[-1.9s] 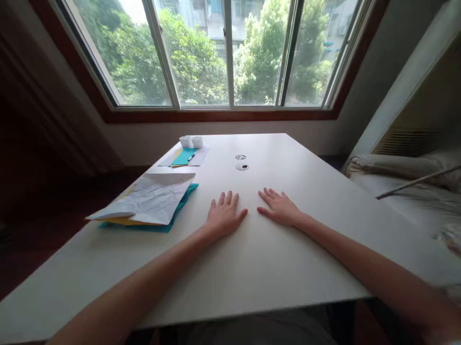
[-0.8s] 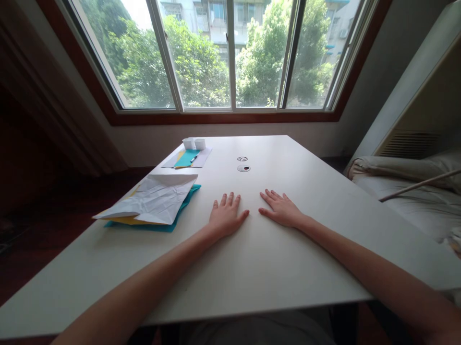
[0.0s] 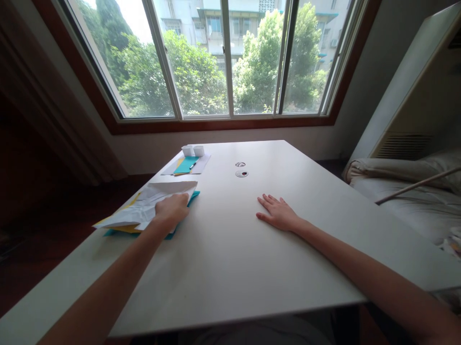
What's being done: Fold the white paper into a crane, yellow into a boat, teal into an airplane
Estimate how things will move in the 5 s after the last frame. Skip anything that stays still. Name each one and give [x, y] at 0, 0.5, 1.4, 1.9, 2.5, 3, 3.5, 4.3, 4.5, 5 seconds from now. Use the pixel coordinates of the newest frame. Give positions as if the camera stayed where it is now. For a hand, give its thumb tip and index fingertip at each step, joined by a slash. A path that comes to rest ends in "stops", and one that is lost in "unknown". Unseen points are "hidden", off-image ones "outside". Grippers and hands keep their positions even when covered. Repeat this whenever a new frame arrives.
creased white paper sheet: [154, 204] [180, 186] [256, 218] [255, 222] [254, 223] [254, 221] [252, 210] [257, 222] stops
left hand: [185, 207]/[188, 200] [195, 189]/[201, 185] [251, 225]/[253, 213] [251, 229]/[245, 206] [233, 223]/[230, 203] [233, 213]/[227, 212] [231, 206]/[230, 199] [225, 214]/[234, 215] [221, 214]/[234, 217] [244, 221]/[249, 214]

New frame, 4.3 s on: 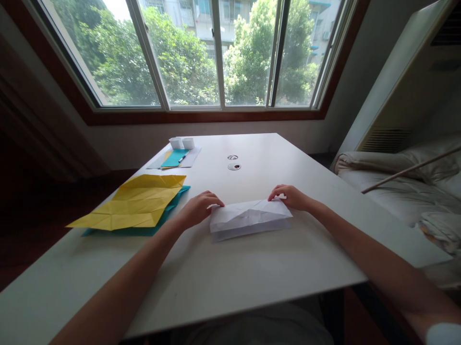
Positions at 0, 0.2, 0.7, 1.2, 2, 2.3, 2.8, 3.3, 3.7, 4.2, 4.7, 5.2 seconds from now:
left hand: [216, 208]/[225, 209] [211, 208]/[226, 211] [237, 214]/[241, 207] [243, 221]/[245, 207] [228, 235]/[222, 206] [226, 234]/[221, 204] unknown
right hand: [275, 200]/[269, 202] [278, 201]/[268, 204] [268, 209]/[265, 204] [250, 220]/[243, 203] [268, 230]/[260, 199] [279, 235]/[264, 196] [277, 235]/[260, 220] [268, 215]/[267, 220] [270, 190]/[265, 185] [269, 215]/[258, 208] [261, 216]/[252, 207] [258, 218]/[249, 210]

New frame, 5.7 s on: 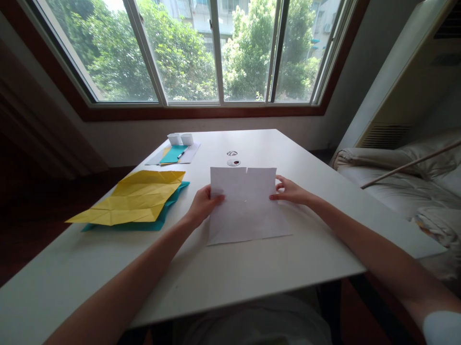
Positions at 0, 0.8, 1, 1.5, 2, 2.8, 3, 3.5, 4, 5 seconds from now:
creased white paper sheet: [245, 202] [249, 208] [249, 210] [249, 213] [247, 213] [250, 212] [250, 211] [244, 203] [246, 209] [242, 208]
left hand: [228, 196]/[224, 191] [213, 202]/[221, 202] [208, 203]/[221, 204] [244, 216]/[247, 203] [245, 223]/[244, 202] [237, 229]/[224, 204] [232, 226]/[223, 201] [223, 215]/[224, 200] [218, 213]/[221, 194] [209, 203]/[212, 197]
right hand: [271, 195]/[271, 176] [277, 193]/[270, 195] [279, 194]/[269, 197] [257, 207]/[251, 197] [253, 217]/[245, 199] [280, 231]/[266, 193] [280, 230]/[265, 191] [273, 211]/[262, 203] [272, 188]/[266, 190] [274, 205]/[268, 197]

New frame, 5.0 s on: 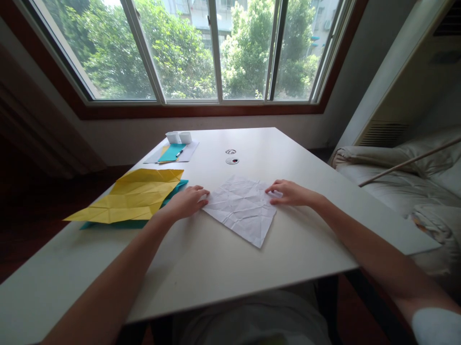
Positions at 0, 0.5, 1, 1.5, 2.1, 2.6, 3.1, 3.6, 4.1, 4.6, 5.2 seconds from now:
creased white paper sheet: [241, 206] [244, 207] [244, 208] [243, 204] [244, 200] [246, 203] [246, 209] [248, 211] stops
left hand: [208, 201]/[210, 195] [208, 194]/[203, 196] [211, 204]/[206, 199] [206, 204]/[206, 201] [202, 203]/[206, 201] [204, 199]/[206, 200] [204, 201]/[207, 203] [235, 210]/[238, 201] [241, 217]/[240, 204] [247, 219]/[243, 203] [240, 222]/[230, 209]
right hand: [272, 203]/[266, 194] [276, 194]/[272, 186] [278, 198]/[271, 188] [279, 197]/[281, 197] [280, 191]/[280, 192] [280, 190]/[279, 190] [283, 192]/[277, 195] [274, 193]/[270, 195] [253, 212]/[246, 201] [255, 211]/[245, 200] [256, 213]/[250, 199]

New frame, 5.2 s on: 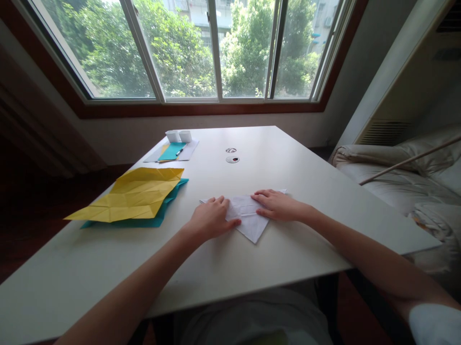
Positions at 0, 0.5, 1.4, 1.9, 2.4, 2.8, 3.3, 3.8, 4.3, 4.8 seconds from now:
creased white paper sheet: [248, 212] [247, 212] [245, 210] [242, 211] [241, 211] [250, 202] [246, 203] [248, 206] [247, 206] [247, 202]
left hand: [240, 220]/[230, 207] [239, 221]/[218, 207] [228, 204]/[217, 196] [223, 197]/[215, 195] [214, 186]/[211, 183] [230, 205]/[226, 201] [222, 204]/[227, 197] [219, 202]/[216, 194] [218, 201]/[219, 190] [213, 197]/[211, 197]
right hand: [257, 211]/[251, 198] [262, 211]/[260, 198] [272, 214]/[264, 196] [269, 221]/[256, 209] [264, 200]/[263, 201] [273, 176]/[272, 176] [270, 202]/[262, 197] [269, 193]/[268, 188] [273, 199]/[269, 185] [277, 196]/[277, 194]

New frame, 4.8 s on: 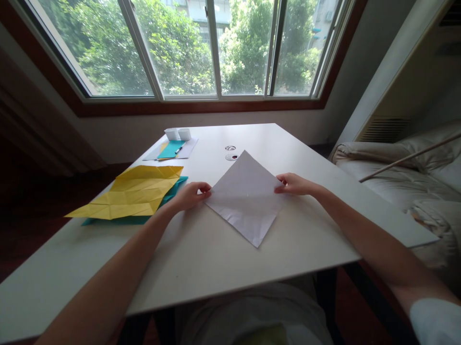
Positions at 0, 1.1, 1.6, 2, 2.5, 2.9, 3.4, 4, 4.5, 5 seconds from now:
creased white paper sheet: [246, 198] [248, 207] [249, 209] [249, 209] [249, 209] [249, 208] [249, 208] [246, 208] [247, 208] [249, 196]
left hand: [212, 194]/[211, 194] [212, 196]/[214, 200] [244, 214]/[246, 202] [245, 214]/[246, 201] [244, 215]/[244, 201] [233, 204]/[226, 201] [231, 204]/[216, 202] [227, 202]/[215, 196] [217, 189]/[217, 186] [219, 190]/[213, 185]
right hand: [276, 192]/[276, 191] [281, 190]/[273, 194] [253, 202]/[245, 197] [251, 204]/[244, 195] [253, 206]/[251, 195] [263, 196]/[265, 194] [272, 189]/[278, 193] [277, 211]/[265, 196] [269, 194]/[269, 197] [272, 183]/[271, 174]

